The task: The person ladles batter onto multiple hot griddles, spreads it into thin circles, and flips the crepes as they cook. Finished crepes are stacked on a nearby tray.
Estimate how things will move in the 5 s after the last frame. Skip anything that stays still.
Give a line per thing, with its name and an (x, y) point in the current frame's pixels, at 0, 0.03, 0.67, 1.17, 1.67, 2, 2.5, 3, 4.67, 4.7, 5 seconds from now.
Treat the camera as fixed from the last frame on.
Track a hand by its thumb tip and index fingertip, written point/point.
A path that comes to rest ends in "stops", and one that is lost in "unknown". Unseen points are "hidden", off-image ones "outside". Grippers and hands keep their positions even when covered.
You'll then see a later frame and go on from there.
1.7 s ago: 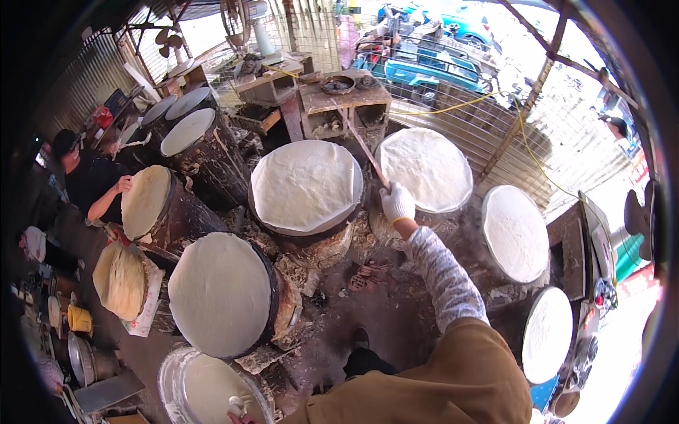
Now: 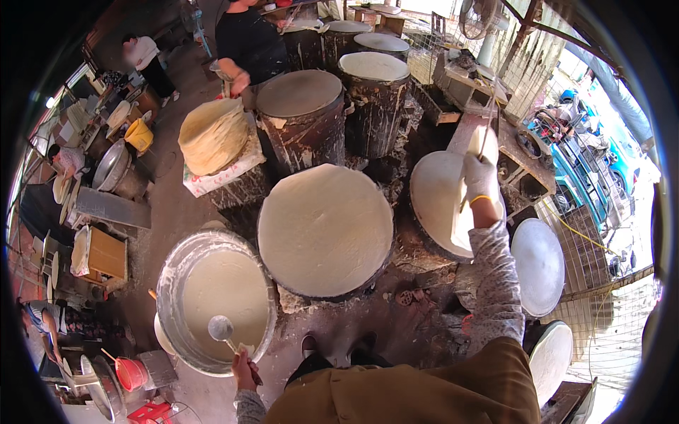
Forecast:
metal ladle with dark handle: (229, 341) (230, 341) (216, 327) (227, 323) (237, 318) hidden hidden hidden (202, 312) stops
long thin spatula: (485, 138) (488, 134) (246, 195) (423, 194) outside outside outside outside outside outside outside
large thin round crepe: (325, 230) (325, 230) (349, 227) (374, 225) outside outside outside outside stops
large thin round crepe: (470, 180) (472, 180) (329, 221) (375, 224) outside outside outside outside stops
left hand: (244, 347)/(246, 349) (243, 348)/(244, 350) (227, 335)/(230, 340) (234, 331)/(233, 338) (249, 316)/(239, 325) unknown
right hand: (467, 155)/(464, 158) (467, 151)/(463, 154) (268, 231)/(286, 218) (390, 243)/(388, 232) outside outside outside outside outside stops

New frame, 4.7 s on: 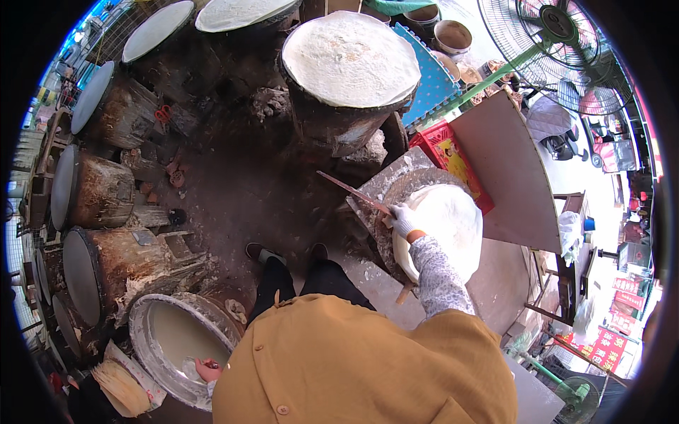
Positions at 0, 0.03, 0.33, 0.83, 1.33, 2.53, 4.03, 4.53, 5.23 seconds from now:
metal ladle with dark handle: (194, 368) (195, 369) (202, 367) (203, 355) (200, 334) (139, 373) (47, 121) (88, 83) (44, 110)
long thin spatula: (356, 193) (355, 192) (313, 216) (176, 325) (182, 314) (121, 333) (82, 94) (107, 71) (101, 77)
left hand: (192, 356)/(202, 363) (193, 356)/(203, 363) (213, 363)/(218, 364) (218, 358)/(226, 354) (210, 331)/(217, 334) (153, 381)/(151, 377) (50, 134)/(52, 131) (90, 93)/(94, 99) (51, 119)/(58, 117)
right hand: (391, 220)/(390, 208) (391, 218)/(389, 206) (369, 228)/(361, 212) (192, 297)/(182, 295) (184, 301)/(188, 296) (112, 292)/(120, 298) (101, 92)/(101, 96) (121, 83)/(122, 77) (110, 83)/(112, 79)

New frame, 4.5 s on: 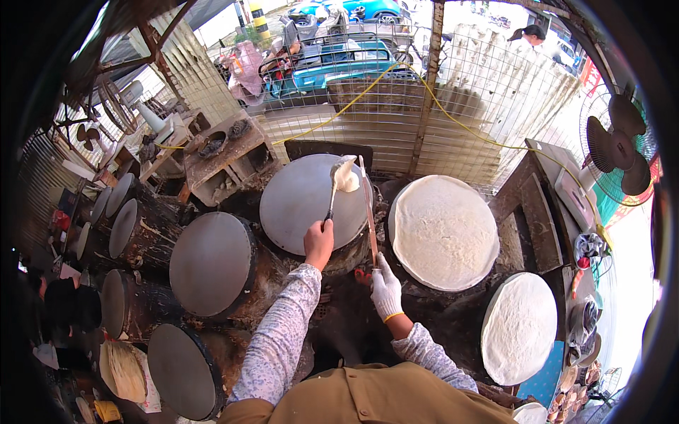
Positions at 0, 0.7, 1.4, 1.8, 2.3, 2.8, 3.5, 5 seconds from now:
metal ladle with dark handle: (335, 191) (246, 145) (254, 225) (254, 232) (246, 238) (241, 251) (239, 271) (262, 268)
long thin spatula: (369, 212) (349, 180) (325, 184) (312, 188) (332, 179) (346, 173) (348, 196) (345, 221)
left hand: (330, 218)/(328, 231) (252, 188)/(263, 199) (251, 261)/(260, 276) (247, 269)/(257, 284) (243, 277)/(254, 292) (241, 286)/(253, 299) (243, 304)/(253, 314) (264, 296)/(275, 305)
right hand: (375, 271)/(380, 254) (356, 216)/(360, 206) (336, 220)/(341, 211) (329, 220)/(333, 212) (354, 213)/(358, 206) (365, 203)/(367, 198) (372, 203)/(370, 204) (389, 247)/(389, 243)

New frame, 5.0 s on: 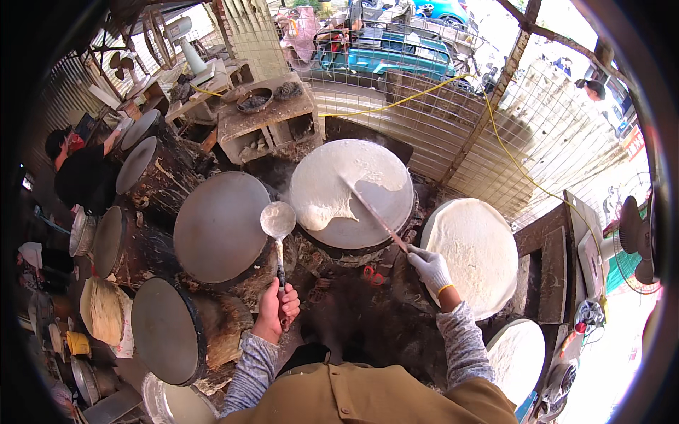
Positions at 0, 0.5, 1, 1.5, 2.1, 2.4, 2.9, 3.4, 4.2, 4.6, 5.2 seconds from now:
metal ladle with dark handle: (279, 247) (245, 245) (217, 265) (224, 266) (251, 260) (267, 255) (294, 256) (283, 259) (329, 216) (340, 201) hidden
long thin spatula: (377, 217) (310, 200) (301, 225) (327, 248) (373, 238) (384, 210) (401, 176) (403, 204) (385, 220) (387, 208) (373, 231)
left hand: (274, 277)/(285, 290) (236, 281)/(247, 299) (209, 300)/(219, 317) (215, 299)/(224, 316) (242, 293)/(250, 310) (255, 289)/(264, 306) (276, 292)/(285, 309) (267, 294)/(274, 313) (328, 233)/(337, 247) (328, 217)/(324, 226) (119, 397)/(127, 408)
right hand: (415, 257)/(415, 252) (311, 250)/(318, 251) (308, 270)/(311, 275) (335, 282)/(339, 288) (382, 286)/(383, 292) (389, 267)/(401, 252) (401, 207)/(404, 201) (395, 251)/(399, 242) (390, 266)/(392, 259) (398, 258)/(392, 247) (384, 273)/(385, 263)

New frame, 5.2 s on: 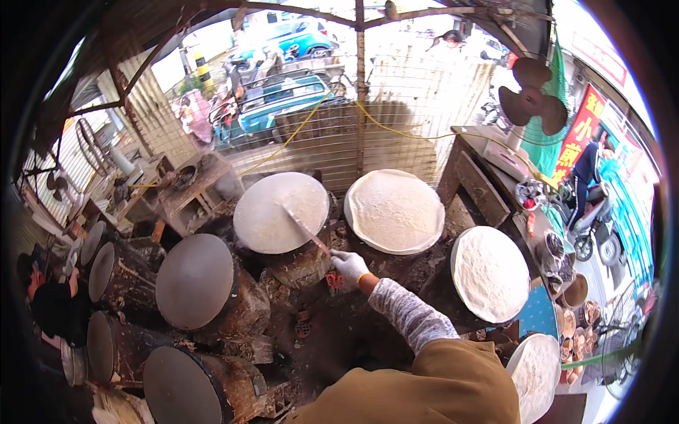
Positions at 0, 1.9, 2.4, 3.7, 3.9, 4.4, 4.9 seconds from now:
long thin spatula: (308, 231) outside outside outside outside outside outside
right hand: (332, 257)/(330, 252) outside outside outside outside outside outside

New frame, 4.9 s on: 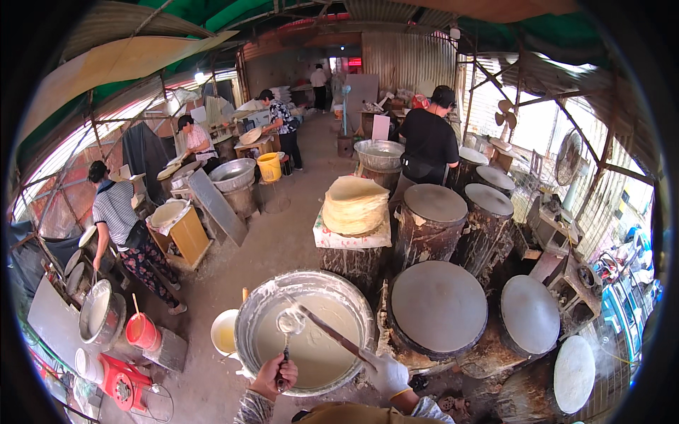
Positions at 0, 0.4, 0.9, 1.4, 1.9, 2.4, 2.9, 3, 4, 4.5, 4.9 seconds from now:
metal ladle with dark handle: (286, 339) (331, 318) (484, 270) (554, 290) (549, 299) (553, 260) (532, 278) (537, 284) (523, 292) (516, 305) (512, 309)
long thin spatula: (334, 334) (377, 315) (498, 292) (563, 323) (548, 332) (554, 328) (543, 321) (541, 306) (556, 320) (543, 312) (540, 311)
left hand: (283, 352)/(283, 363) (322, 335)/(319, 347) (470, 285)/(470, 298) (544, 300)/(540, 312) (532, 315)/(526, 315) (539, 276)/(539, 289) (517, 293)/(517, 304) (519, 296)/(519, 306) (507, 312)/(507, 325) (503, 324)/(506, 336) (497, 330)/(502, 342)
right hand: (370, 363)/(368, 351) (402, 361)/(405, 348) (498, 353)/(497, 343) (550, 361)/(548, 354) (522, 368)/(534, 360) (541, 352)/(547, 345) (531, 345)/(533, 342) (532, 332)/(533, 330) (551, 346)/(550, 344) (549, 338)/(546, 336) (549, 336)/(545, 335)

